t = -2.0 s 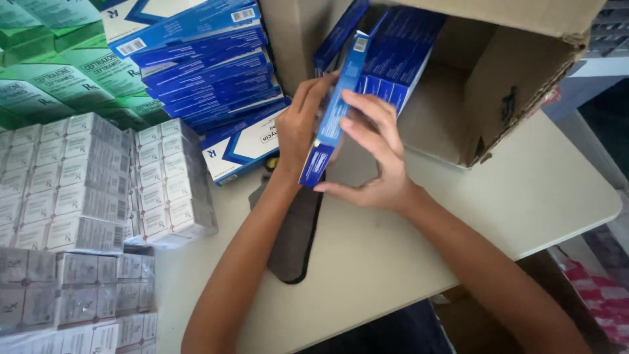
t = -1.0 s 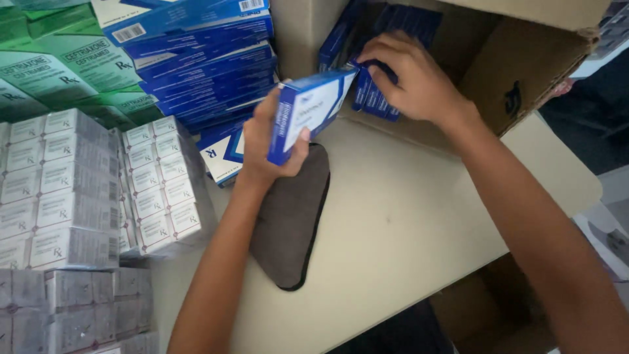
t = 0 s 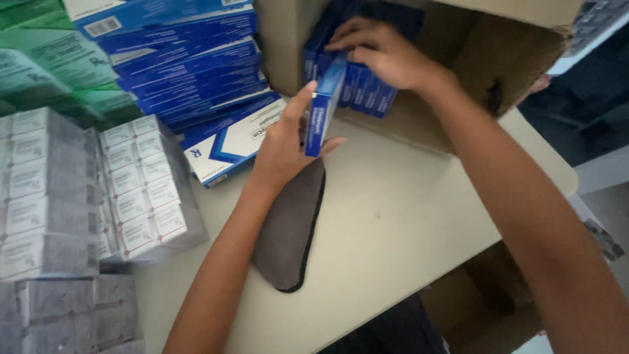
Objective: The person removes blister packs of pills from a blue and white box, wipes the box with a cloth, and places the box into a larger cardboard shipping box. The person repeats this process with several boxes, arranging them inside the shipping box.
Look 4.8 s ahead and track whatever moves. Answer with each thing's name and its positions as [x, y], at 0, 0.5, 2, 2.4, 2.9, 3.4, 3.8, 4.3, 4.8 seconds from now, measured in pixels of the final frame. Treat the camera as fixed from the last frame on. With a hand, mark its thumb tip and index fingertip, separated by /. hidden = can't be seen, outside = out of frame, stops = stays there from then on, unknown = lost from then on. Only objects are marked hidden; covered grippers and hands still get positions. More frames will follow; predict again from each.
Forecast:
blue and white Clindamycin box: [325, 103] [330, 90] [336, 79] [336, 81] [339, 81] [350, 71] [354, 63] [353, 56] [353, 54]
left hand: [342, 142]/[305, 83] [331, 133]/[309, 74] [328, 124]/[318, 84] [330, 121]/[323, 85] [330, 115]/[326, 85] [341, 100]/[330, 78] [328, 89]/[337, 74] [349, 87]/[346, 69] [352, 88]/[349, 64]
right hand: [352, 59]/[331, 49] [346, 40]/[342, 19] [355, 46]/[352, 30] [344, 69]/[354, 37] [354, 78]/[352, 54] [335, 121]/[355, 78] [324, 116]/[346, 110] [323, 119]/[336, 108] [324, 122]/[335, 111]

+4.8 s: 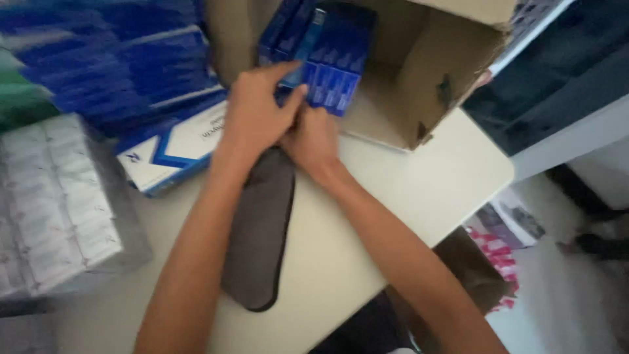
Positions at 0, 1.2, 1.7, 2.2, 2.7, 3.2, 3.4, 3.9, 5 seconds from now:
blue and white Clindamycin box: [306, 51] [293, 74] [306, 64] [310, 56] [290, 90] [285, 98] [283, 94] [273, 77] [270, 93]
left hand: [307, 86]/[302, 61] [296, 85]/[284, 69] [286, 75]/[290, 69] [303, 96]/[296, 62] [278, 103]/[261, 79] [275, 81]/[261, 65] [264, 76]/[246, 59] [227, 41]/[205, 69] [256, 76]/[258, 97]
right hand: [282, 125]/[293, 112] [268, 144]/[293, 150] [285, 124]/[302, 126] [293, 119]/[303, 115] [277, 149]/[305, 82] [289, 125]/[309, 75] [288, 118]/[310, 75] [320, 99]/[321, 76] [325, 41]/[324, 38]

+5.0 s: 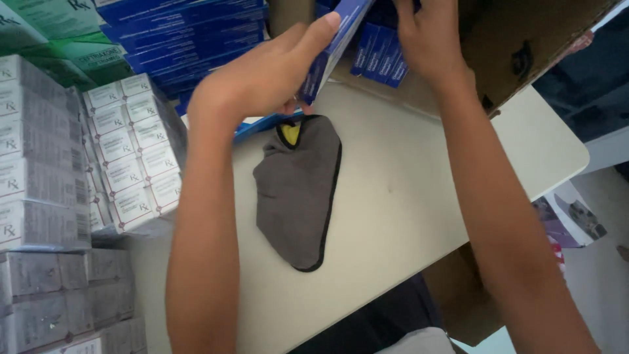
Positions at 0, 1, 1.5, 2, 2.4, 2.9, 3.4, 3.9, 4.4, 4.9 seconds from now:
blue and white Clindamycin box: [334, 47] [370, 17] [382, 7] [388, 5] stops
blue and white Clindamycin box: outside outside outside outside [326, 19] [328, 14] [331, 25] [320, 29] [317, 36] [313, 43]
left hand: [328, 22]/[315, 53] [343, 27]/[338, 76] [354, 52]/[341, 23] [336, 59]/[337, 29] [319, 58]/[324, 8] [308, 55]/outside [309, 36]/outside [300, 43]/outside [299, 43]/[306, 14] [315, 65]/[306, 45]
right hand: outside [395, 48]/[413, 6] [383, 54]/outside [381, 59]/[449, 3] [381, 67]/[450, 8] [376, 69]/[443, 7] [346, 51]/outside [316, 51]/outside [318, 58]/outside [322, 70]/[316, 28]

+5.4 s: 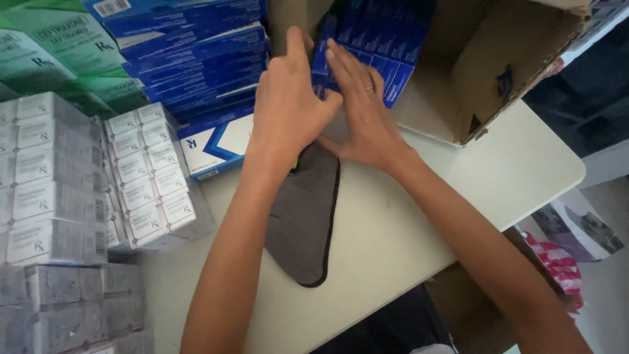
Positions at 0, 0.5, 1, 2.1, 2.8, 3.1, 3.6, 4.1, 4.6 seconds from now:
blue and white Clindamycin box: [320, 61] [316, 97] [299, 80] [284, 16] [281, 68] [293, 93] [310, 93] [313, 73] [323, 58]
left hand: [328, 89]/[304, 42] [328, 76]/[302, 54] [250, 62]/[240, 71] [197, 2]/outside [260, 9]/outside [289, 34]/outside [335, 134]/[307, 46] [317, 86]/[300, 63] [320, 74]/[316, 52]
right hand: [316, 138]/[328, 55] [324, 132]/[330, 52] [336, 97]/[334, 39] [342, 38]/outside [344, 124]/[319, 135] [331, 141]/[303, 142] [330, 148]/[307, 156] [317, 122]/[296, 122] [321, 95]/[306, 98]

